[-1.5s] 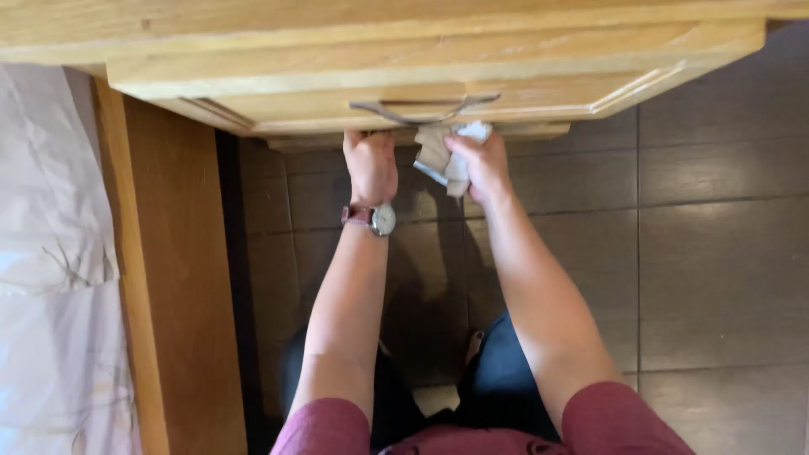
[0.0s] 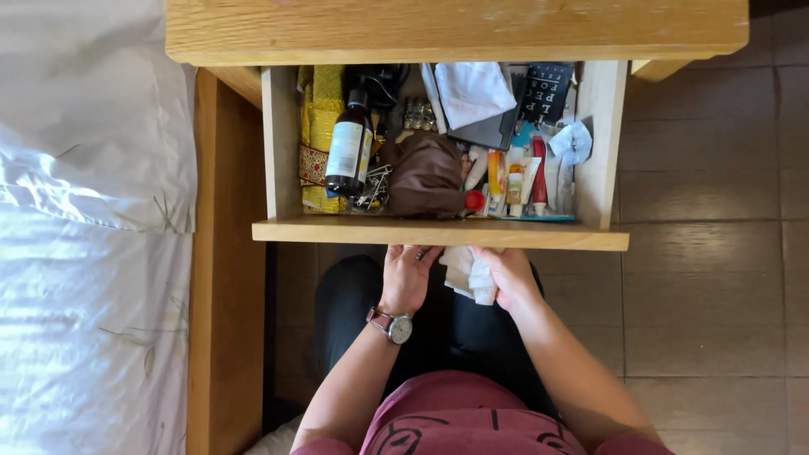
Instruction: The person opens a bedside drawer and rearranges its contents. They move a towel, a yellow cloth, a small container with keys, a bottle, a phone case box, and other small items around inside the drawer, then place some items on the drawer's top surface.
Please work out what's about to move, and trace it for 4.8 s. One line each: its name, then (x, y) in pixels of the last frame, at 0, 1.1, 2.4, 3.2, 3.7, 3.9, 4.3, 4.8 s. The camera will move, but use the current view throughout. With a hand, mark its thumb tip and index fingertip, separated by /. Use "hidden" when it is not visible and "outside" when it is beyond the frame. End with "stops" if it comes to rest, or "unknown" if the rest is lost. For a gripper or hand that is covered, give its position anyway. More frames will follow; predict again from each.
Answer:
wooden drawer: (442, 158) (445, 189) (423, 161) stops
white towel: (470, 273) (461, 164) (403, 202) outside outside outside stops
brown spray bottle with white label: (349, 147) (349, 147) (349, 147) (349, 147) (349, 147) (347, 151) (342, 160) (337, 168)
left hand: (416, 237)/(412, 222) (412, 251)/(422, 247) (406, 255)/(405, 268) (431, 40)/(435, 12) (357, 94)/(356, 106) (380, 165)/(336, 121) (380, 135)/(356, 96) (375, 150)/(370, 113)
right hand: (468, 250)/(482, 236) (438, 236)/(448, 183) (407, 235)/(413, 215) (613, 22)/outside outside (380, 133)/(371, 124) (390, 157)/(352, 82) (405, 141)/(373, 107)

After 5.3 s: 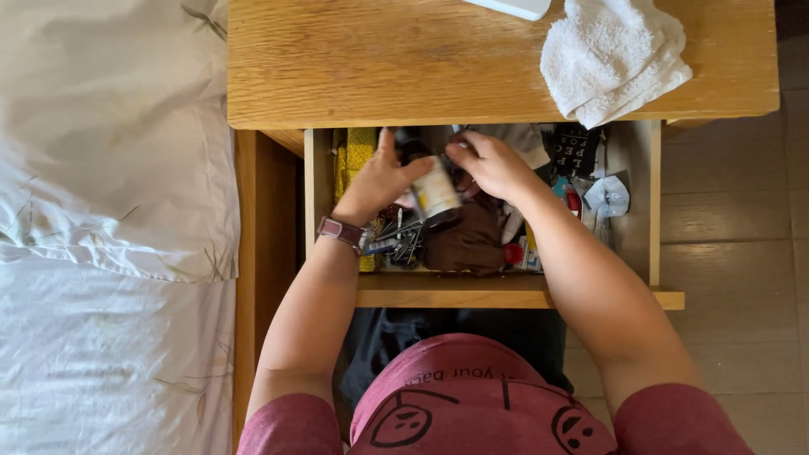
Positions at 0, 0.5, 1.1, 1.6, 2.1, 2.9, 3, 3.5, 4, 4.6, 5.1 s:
brown spray bottle with white label: (432, 190) (459, 156) (451, 161) (470, 141) hidden hidden hidden (430, 181) stops
yellow cloth with red and gold band: (356, 158) (356, 158) (356, 158) (371, 190) (391, 184) (357, 189) (348, 188) (325, 184) (294, 193) (277, 205) (280, 220)
left hand: (445, 168)/(414, 145) (394, 151)/(394, 153) (430, 154)/(421, 127) (391, 147)/(356, 141) (416, 190)/(381, 121) (402, 197)/(364, 111) (401, 192)/(368, 117) (378, 180)/(357, 145) (375, 208)/(320, 163) (355, 208)/(324, 157) (357, 197)/(338, 181)
right hand: (452, 143)/(453, 142) (453, 113)/(469, 118) (458, 144)/(459, 121) (454, 179)/(429, 164) (419, 172)/(443, 112) (409, 115)/(421, 96) (395, 123)/(410, 94) (371, 155)/(372, 142) (358, 190)/(351, 167) (375, 225)/(366, 192) (368, 244)/(366, 195)

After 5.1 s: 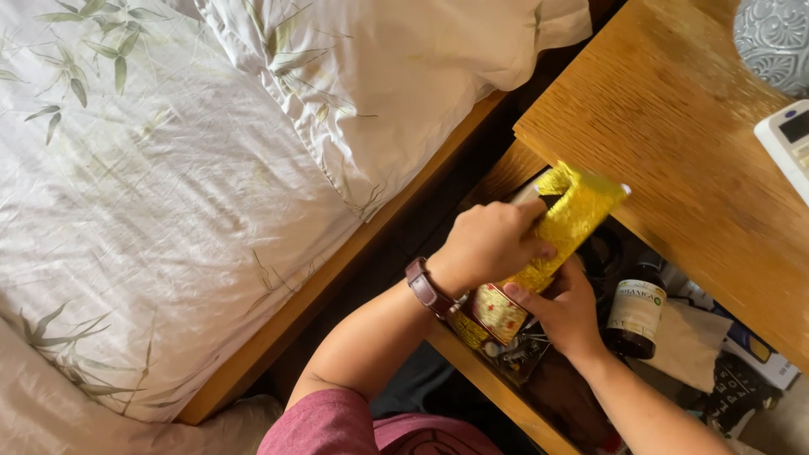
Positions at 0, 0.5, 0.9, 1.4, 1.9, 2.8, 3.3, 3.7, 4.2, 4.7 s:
yellow cloth with red and gold band: (550, 240) (584, 236) (583, 246) (598, 234) (613, 224) (620, 213) (572, 203) (579, 215) (565, 208) (590, 195)
small clear plastic container: hidden hidden hidden hidden hidden hidden hidden hidden (570, 309) (530, 330)
left hand: (551, 252)/(538, 223) (552, 267)/(540, 205) (509, 306)/(531, 221) (496, 330)/(509, 240) (527, 264)/(503, 224) (544, 297)/(526, 235) (548, 242)/(546, 223) (558, 235)/(556, 212) (550, 226)/(559, 184) (563, 166)/(580, 156)
right hand: (511, 292)/(539, 250) (537, 267)/(555, 237) (533, 274)/(546, 243) (571, 256)/(590, 227) (595, 250)/(616, 224) (568, 251)/(607, 207) (533, 309)/(545, 238) (554, 287)/(566, 254) (558, 273)/(564, 245) (515, 310)/(526, 294)

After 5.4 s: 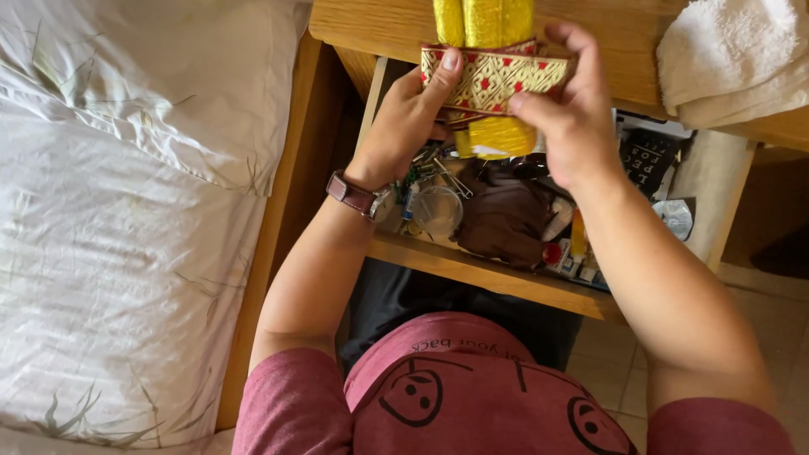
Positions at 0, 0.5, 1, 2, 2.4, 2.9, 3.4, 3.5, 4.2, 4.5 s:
yellow cloth with red and gold band: (490, 70) (500, 50) (513, 79) stops
small clear plastic container: (435, 211) (435, 211) (435, 211) (503, 154) (498, 149) (497, 154) (481, 169) (479, 170) (479, 162) (481, 163)
left hand: (456, 61)/(468, 87) (465, 46)/(433, 24) (409, 59)/(405, 70) (434, 196)/(435, 183) (418, 159)/(424, 168) (418, 166)/(424, 172) (448, 174)/(442, 176) (457, 165)/(446, 168) (408, 152)/(411, 158) (415, 162)/(418, 167)
right hand: (512, 105)/(544, 37) (525, 39)/(546, 26) (578, 64)/outside (516, 158)/(512, 125) (502, 155)/(503, 120) (498, 154)/(501, 122) (490, 155)/(484, 140) (490, 155)/(483, 142) (497, 149)/(482, 138) (498, 149)/(484, 134)

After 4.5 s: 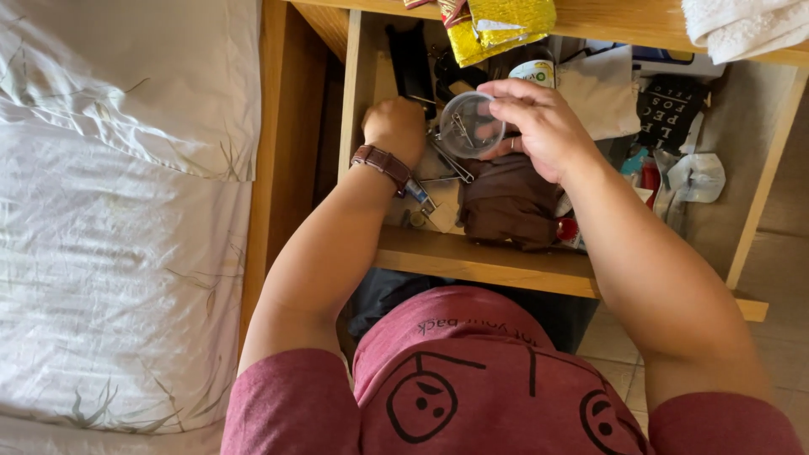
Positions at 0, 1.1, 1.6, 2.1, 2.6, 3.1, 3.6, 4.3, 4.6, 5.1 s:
wooden drawer: (562, 164) (562, 164) (562, 164) (562, 164) (562, 164) (562, 164) (562, 164) (538, 150) (512, 153) (516, 151)
small clear plastic container: (471, 125) (464, 123) (474, 122) (478, 125) (453, 140) (449, 138) (451, 135) (445, 138) (434, 164) (433, 152)
slim metal tool: hidden hidden (479, 98) (482, 110) (459, 125) (448, 126) (457, 119) (458, 117) hidden hidden
left hand: (406, 127)/(410, 131) (440, 100)/(452, 86) (459, 100)/(478, 78) (393, 138)/(400, 129) (401, 121)/(408, 119) (406, 122)/(414, 116) (413, 124)/(425, 127) (436, 249)/(435, 230) (427, 242)/(414, 214) (422, 228)/(420, 234)
right hand: (492, 105)/(476, 88) (485, 101)/(470, 93) (485, 97)/(476, 97) (496, 101)/(477, 102) (474, 120)/(459, 109) (465, 144)/(457, 112) (467, 144)/(463, 130) (457, 153)/(458, 128) (441, 176)/(445, 152) (436, 166)/(441, 142)

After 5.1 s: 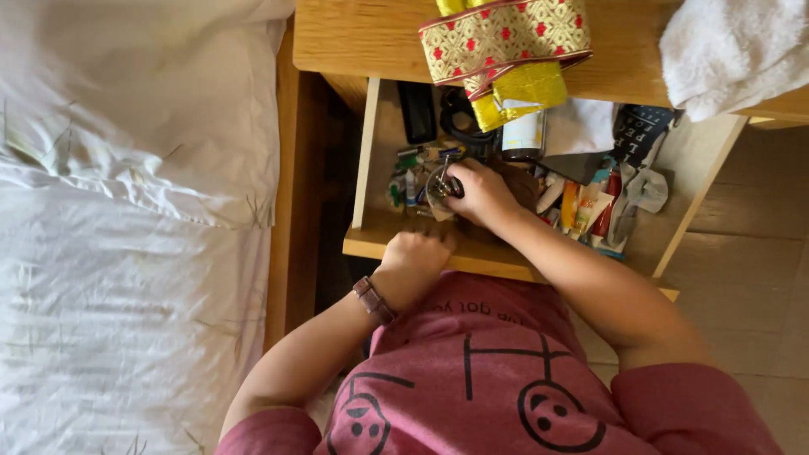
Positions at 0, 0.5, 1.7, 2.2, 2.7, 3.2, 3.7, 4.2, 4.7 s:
wooden drawer: (525, 190) (543, 196) (533, 199) stops
small clear plastic container: (444, 190) (452, 190) (445, 183) (449, 188) (442, 195) (452, 193) (450, 194) (457, 217) (448, 230)
left hand: (439, 261)/(437, 267) (447, 273)/(449, 271) (439, 233)/(438, 197) (439, 246)/(441, 201) (446, 239)/(436, 199) (464, 255)/(447, 196) (460, 268)/(474, 255) (470, 297)/(482, 293) (470, 309)/(477, 301)
right hand: (444, 201)/(447, 178) (445, 207)/(452, 181) (452, 195)/(456, 177) (454, 204)/(459, 190) (451, 192)/(454, 191) (462, 186)/(447, 180) (465, 191)/(453, 182) (471, 212)/(464, 205) (461, 227)/(456, 220)

